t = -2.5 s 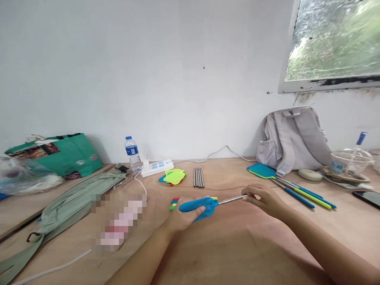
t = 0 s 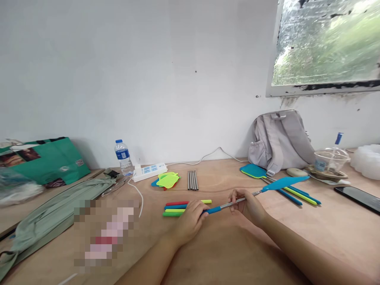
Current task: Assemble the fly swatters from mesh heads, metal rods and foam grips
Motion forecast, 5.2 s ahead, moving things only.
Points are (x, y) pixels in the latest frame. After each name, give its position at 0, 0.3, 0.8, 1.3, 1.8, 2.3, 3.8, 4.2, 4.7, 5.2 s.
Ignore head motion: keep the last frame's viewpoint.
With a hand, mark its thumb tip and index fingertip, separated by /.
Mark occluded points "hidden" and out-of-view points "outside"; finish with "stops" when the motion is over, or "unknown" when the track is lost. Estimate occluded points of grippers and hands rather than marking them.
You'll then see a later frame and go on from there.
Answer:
blue mesh swatter head on metal rod: (284, 183) (273, 193) (267, 199) (270, 189) (260, 191) (268, 182) (251, 172) stops
blue foam grip: (211, 211) (216, 218) (223, 225) (221, 220) (211, 212) (211, 215) (290, 199) stops
left hand: (208, 214)/(212, 214) (214, 223)/(214, 224) (221, 228)/(219, 230) (220, 226)/(220, 228) (213, 217)/(211, 217) (211, 216)/(211, 221) (176, 194)/(176, 192) (173, 197)/(175, 198) (190, 203)/(195, 200) (195, 205)/(200, 202)
right hand: (235, 191)/(235, 202) (228, 205)/(222, 208) (224, 212)/(224, 224) (222, 210)/(222, 217) (229, 191)/(232, 200) (219, 206)/(217, 210) (235, 192)/(231, 190) (227, 198)/(224, 198) (205, 189)/(197, 189) (209, 187)/(208, 187)

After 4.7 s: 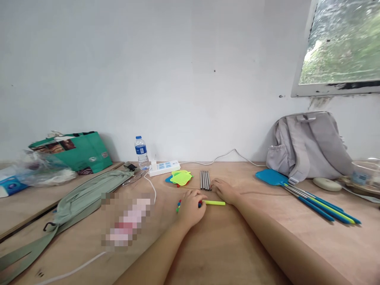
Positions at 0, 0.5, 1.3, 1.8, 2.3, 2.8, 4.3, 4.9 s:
metal rod: (209, 180) (216, 181) (257, 191) (264, 192) (269, 203) (260, 213) (249, 205) (260, 199)
yellow foam grip: (214, 203) (214, 203) (221, 202) (225, 201) (228, 207) (234, 221) (231, 213) (241, 208)
left hand: (203, 202)/(208, 199) (208, 204)/(213, 202) (213, 203)/(217, 198) (215, 205)/(218, 198) (220, 213)/(223, 209) (234, 227)/(231, 225) (225, 210)/(224, 209) (174, 188)/(181, 186)
right hand: (218, 189)/(210, 189) (222, 188)/(220, 188) (243, 197)/(244, 196) (245, 197)/(246, 194) (264, 193)/(251, 203) (243, 209)/(234, 208) (235, 204)/(236, 210) (245, 200)/(246, 204)

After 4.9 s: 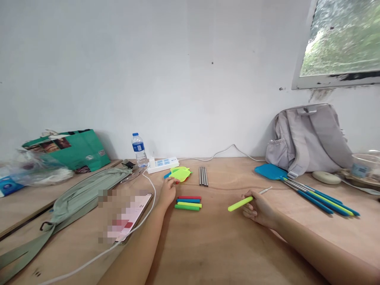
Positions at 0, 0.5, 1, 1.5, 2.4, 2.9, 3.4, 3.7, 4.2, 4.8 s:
metal rod: (259, 194) (257, 195) (255, 189) (230, 195) (231, 196) (235, 201) (238, 209) (241, 215) (247, 205) (247, 214)
yellow foam grip: (240, 203) (239, 205) (253, 218) (259, 215) (272, 208) (273, 201) (274, 199) (276, 199) (278, 197) (278, 202)
yellow mesh swatter head: (180, 174) (180, 174) (187, 178) (199, 184) (202, 186) (205, 200) (208, 209) (211, 220) (221, 223) (220, 233)
right hand: (244, 196)/(245, 200) (242, 196)/(244, 201) (243, 186)/(251, 199) (240, 202)/(235, 202) (239, 201)/(234, 197) (244, 205)/(238, 202) (242, 213)/(235, 214) (242, 217)/(248, 227) (247, 210)/(246, 211) (246, 220)/(245, 218)

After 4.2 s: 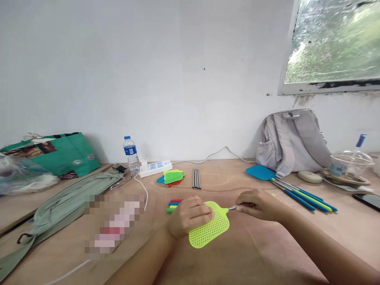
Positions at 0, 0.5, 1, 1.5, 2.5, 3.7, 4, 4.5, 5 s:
metal rod: (237, 207) (237, 215) (228, 202) (225, 200) (224, 206) (201, 215) (203, 215) (257, 173) (283, 182)
yellow foam grip: (265, 198) (265, 202) (264, 202) (263, 203) hidden (218, 225) (219, 225) (274, 182) (308, 194)
yellow mesh swatter head: (208, 225) (209, 234) (193, 203) (188, 197) (192, 196) (164, 193) (168, 192) (235, 162) (261, 170)
left hand: (208, 221)/(216, 221) (209, 232)/(221, 236) (188, 196)/(192, 194) (169, 177)/(179, 177) (198, 208)/(199, 197) (199, 197)/(186, 211) (205, 201)/(191, 211) (195, 199)/(192, 196) (194, 199)/(192, 197)
right hand: (237, 211)/(237, 213) (237, 221)/(236, 220) (233, 208)/(227, 206) (234, 205)/(222, 200) (226, 213)/(223, 213) (222, 237)/(223, 237) (217, 238)/(223, 233) (266, 182)/(265, 183) (293, 189)/(294, 190)

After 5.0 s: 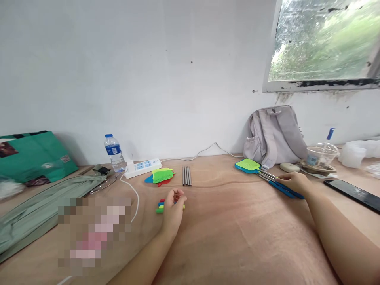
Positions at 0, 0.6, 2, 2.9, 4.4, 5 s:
yellow foam grip: (288, 184) (295, 190) stops
metal rod: (189, 176) (189, 176) (189, 176) (218, 194) (224, 203) (226, 199)
green foam grip: (163, 211) (163, 211) (163, 211) (170, 212) (186, 216) (182, 209)
left hand: (184, 197)/(182, 195) (166, 186)/(164, 185) (164, 192)/(169, 196) (179, 214)/(181, 210) (197, 215)/(202, 213) (196, 207)/(196, 207)

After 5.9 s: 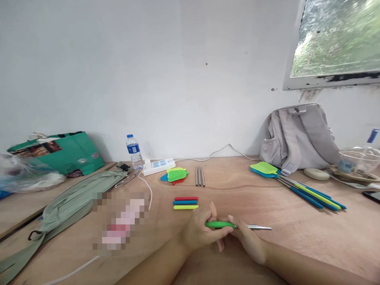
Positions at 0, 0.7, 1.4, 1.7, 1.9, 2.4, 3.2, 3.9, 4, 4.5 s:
metal rod: (249, 227) (249, 203) (252, 198) (252, 198) (252, 197) (243, 195) (234, 195) (236, 192) (233, 196) (225, 199)
green foam grip: (220, 225) (228, 215) (233, 207) (233, 208) (233, 208) (247, 220) (255, 226) (250, 204) (249, 206) (244, 207)
green mesh swatter head: (176, 174) (176, 174) (176, 174) (175, 180) (173, 182) (173, 177) (181, 172) (194, 196) (195, 199) (197, 199)
left hand: (230, 230)/(208, 224) (210, 205)/(206, 201) (169, 189)/(174, 179) (172, 189)/(172, 180) (173, 189)/(171, 181) (164, 182)/(168, 177) (172, 180)/(170, 176) (187, 180)/(197, 182) (188, 180)/(197, 182) (190, 183)/(196, 183)
right hand: (226, 214)/(217, 245) (230, 201)/(228, 211) (235, 196)/(239, 202) (235, 196)/(238, 202) (235, 195)/(239, 203) (233, 195)/(241, 205) (231, 203)/(235, 203) (246, 206)/(235, 201) (242, 207)/(230, 200) (235, 207)/(223, 200)

